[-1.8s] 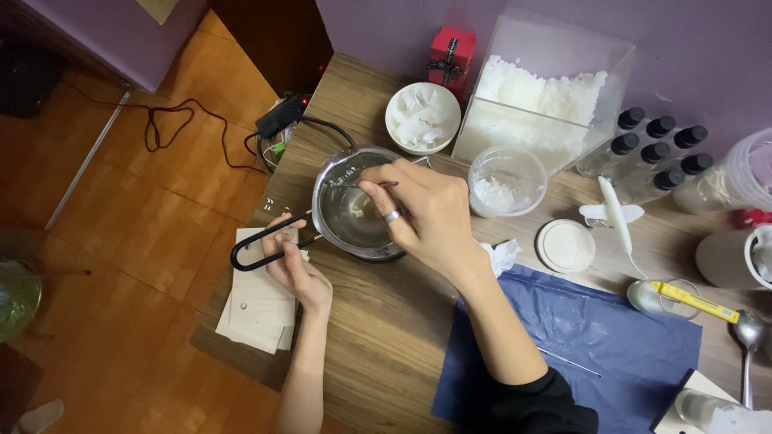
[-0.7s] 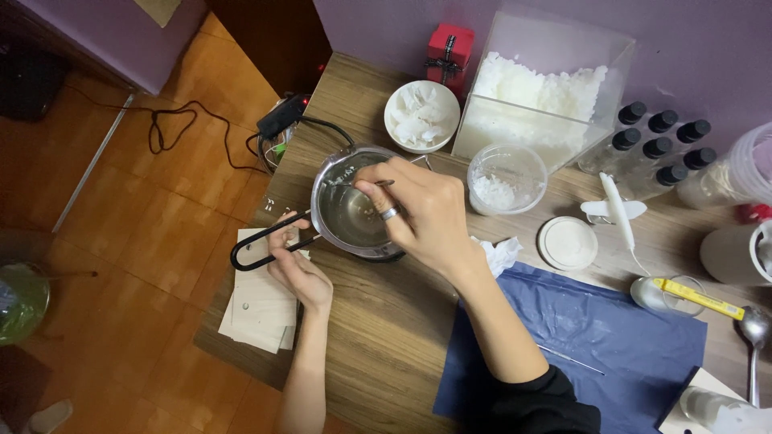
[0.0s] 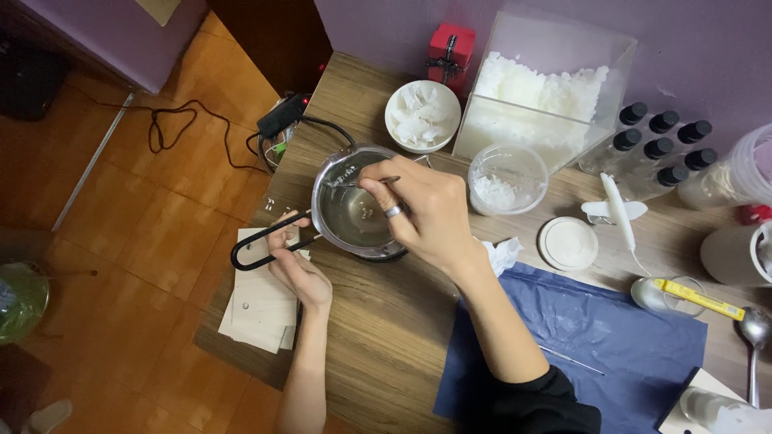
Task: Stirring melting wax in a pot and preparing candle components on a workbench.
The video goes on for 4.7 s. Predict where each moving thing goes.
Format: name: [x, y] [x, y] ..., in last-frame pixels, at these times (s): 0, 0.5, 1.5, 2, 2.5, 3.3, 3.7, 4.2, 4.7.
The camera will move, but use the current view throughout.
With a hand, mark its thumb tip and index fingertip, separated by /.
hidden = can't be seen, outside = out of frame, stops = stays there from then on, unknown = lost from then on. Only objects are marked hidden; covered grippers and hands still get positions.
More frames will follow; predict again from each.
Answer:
metal stirring spatula: [372, 182] [362, 185] [372, 181] [383, 175] [382, 176] [384, 172] [380, 176] [391, 174] [375, 178]
left hand: [269, 252]/[293, 212] [270, 248]/[272, 216] [267, 250]/[273, 216] [263, 251]/[289, 215] [264, 255]/[296, 210] stops

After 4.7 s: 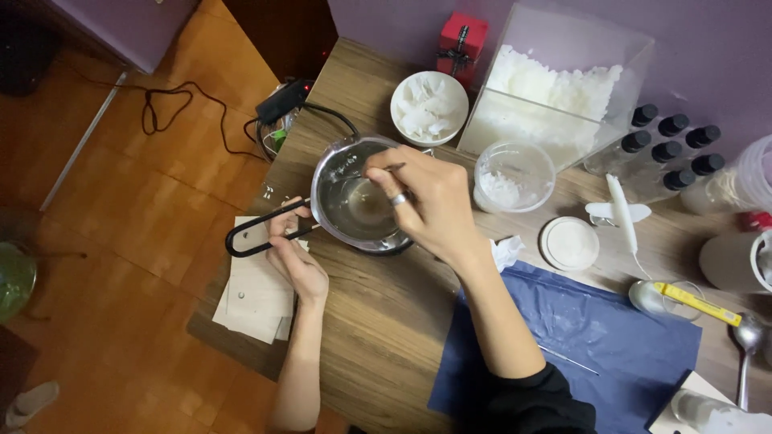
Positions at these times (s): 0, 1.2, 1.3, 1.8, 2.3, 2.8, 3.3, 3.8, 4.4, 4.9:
metal stirring spatula: [380, 171] [407, 179] [403, 180] [402, 194] [399, 174] [384, 182] [395, 236] [396, 246] stops
left hand: [265, 240]/[300, 204] [273, 237]/[300, 203] [280, 231]/[302, 202] [284, 229]/[303, 201] [288, 229]/[305, 201] [292, 230]/[304, 203] [296, 231]/[306, 208] [277, 234]/[290, 214] [352, 300]/[352, 318] [536, 377]/[536, 379]
right hand: [369, 167]/[364, 176] [405, 160]/[405, 167] [399, 173]/[403, 178] [396, 174]/[397, 179] [392, 165]/[393, 172] [382, 175]/[385, 185] [398, 262]/[396, 239] [525, 426]/[536, 376] outside [647, 320]/[691, 292]

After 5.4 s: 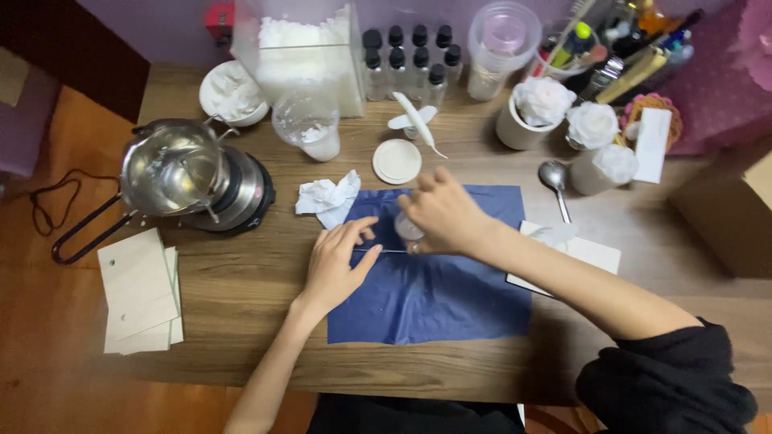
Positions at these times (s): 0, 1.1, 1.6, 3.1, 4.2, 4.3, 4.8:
small round candle cup: [410, 224] [381, 231] stops
yellow utility knife: hidden [474, 203] [493, 198] stops
white-handled pointed tool: [415, 119] [415, 119] [415, 118] [442, 203] stops
white plastic wick holder: [413, 118] [413, 118] [411, 120] [380, 217] [381, 236] [382, 236] [377, 241]
left hand: [377, 246]/[376, 222] [373, 254]/[361, 221] [376, 190]/[379, 167] [358, 218]/[355, 236] [365, 232]/[365, 252] [364, 232]/[364, 253] [363, 240]/[364, 254]
right hand: [412, 249]/[409, 206] [479, 208]/[475, 193] [429, 130]/[440, 120] [411, 205]/[417, 219] [389, 231]/[405, 253] [389, 232]/[405, 253] [386, 235]/[395, 255]

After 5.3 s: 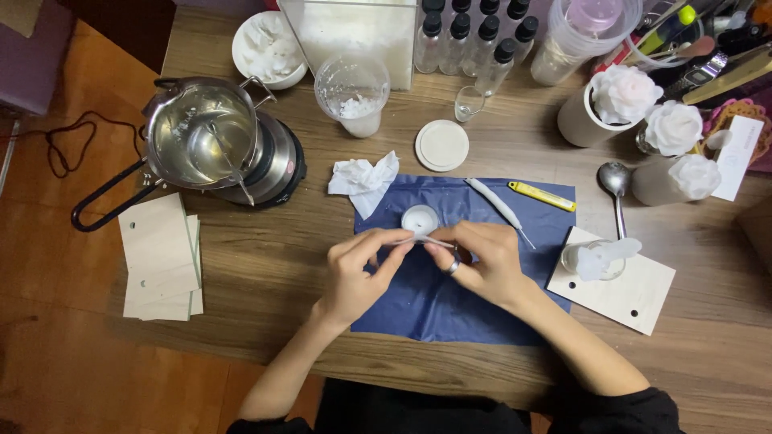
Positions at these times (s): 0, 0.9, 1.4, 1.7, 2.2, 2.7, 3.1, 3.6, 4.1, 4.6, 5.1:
white plastic wick holder: [420, 239] [423, 255] [420, 239] [420, 235] [421, 225] stops
left hand: [405, 243]/[413, 234] [411, 251]/[419, 251] [408, 239]/[408, 242] [412, 236]/[413, 230] [406, 224]/[408, 223] [400, 221]/[406, 217] [393, 219]/[396, 207] [408, 229]/[404, 248] [408, 223]/[406, 250] [382, 222]/[380, 233] [390, 246]/[388, 249]
right hand: [426, 246]/[428, 243] [440, 258]/[431, 250] [430, 239]/[428, 235] [433, 237]/[433, 237] [434, 224]/[443, 228] [431, 223]/[444, 227] [443, 224]/[458, 218] [449, 218]/[452, 204] [439, 216]/[453, 229] [501, 335]/[538, 353] [596, 290]/[607, 272]

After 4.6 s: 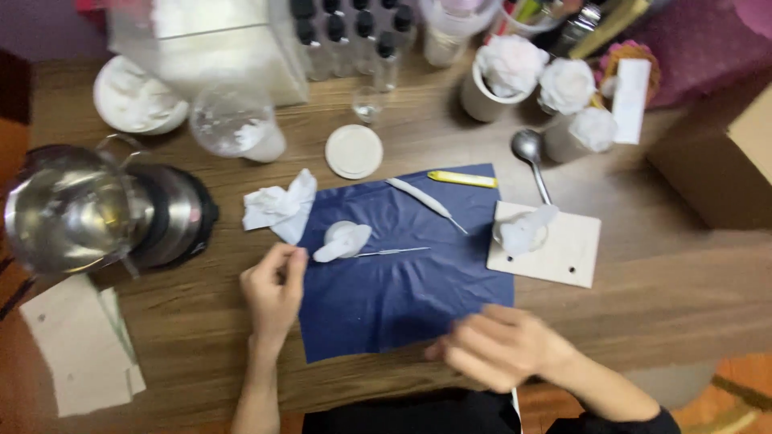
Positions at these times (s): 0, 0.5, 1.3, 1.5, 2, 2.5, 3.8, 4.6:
steel melting pot with black handle: [69, 210] [69, 210] [69, 210] [69, 210] [69, 210] [57, 214] [46, 229] [143, 252]
metal stirring spatula: [116, 239] [116, 239] [116, 239] [116, 239] [92, 234] [107, 187] [52, 203] [175, 209]
left hand: [300, 251]/[303, 262] [313, 275]/[312, 278] [189, 301]/[161, 314] [200, 275]/[178, 301] [185, 284]/[159, 314] [4, 297]/[47, 270] outside/[2, 275] [10, 320]/[69, 282]
right hand: [425, 346]/[466, 354] [523, 264]/[528, 247] [283, 409]/[280, 398] [241, 386]/[243, 373] [118, 262]/[98, 254] [49, 187]/[82, 184] [50, 166]/[52, 185] [165, 215]/[167, 220]

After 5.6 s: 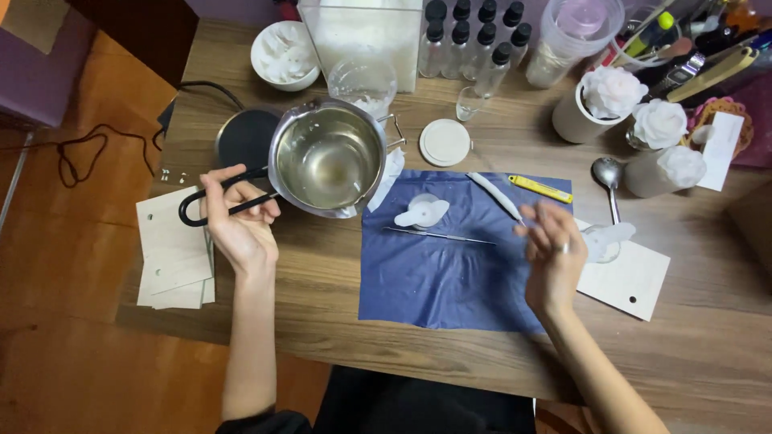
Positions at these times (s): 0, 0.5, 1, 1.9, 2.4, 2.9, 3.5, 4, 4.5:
steel melting pot with black handle: [327, 158] [350, 158] [352, 154] [362, 159] [372, 136] [379, 215] [374, 278] [367, 268] [368, 226]
metal stirring spatula: [526, 225] [478, 261] [470, 255] [465, 265] stops
left hand: [201, 178]/[240, 169] [228, 175]/[263, 170] [230, 173]/[267, 170] [236, 152]/[280, 157] [245, 136]/[270, 139] [290, 104]/[303, 127] [369, 141]/[377, 147] [401, 135]/[402, 146] [374, 63]/[389, 93]
right hand: [547, 213]/[538, 205] [487, 304]/[477, 283] [455, 325]/[470, 275] [529, 194]/[518, 202] [487, 361]/[510, 367] [380, 141]/[399, 139] [355, 174]/[340, 183] [368, 184]/[376, 190] [408, 154]/[404, 154]

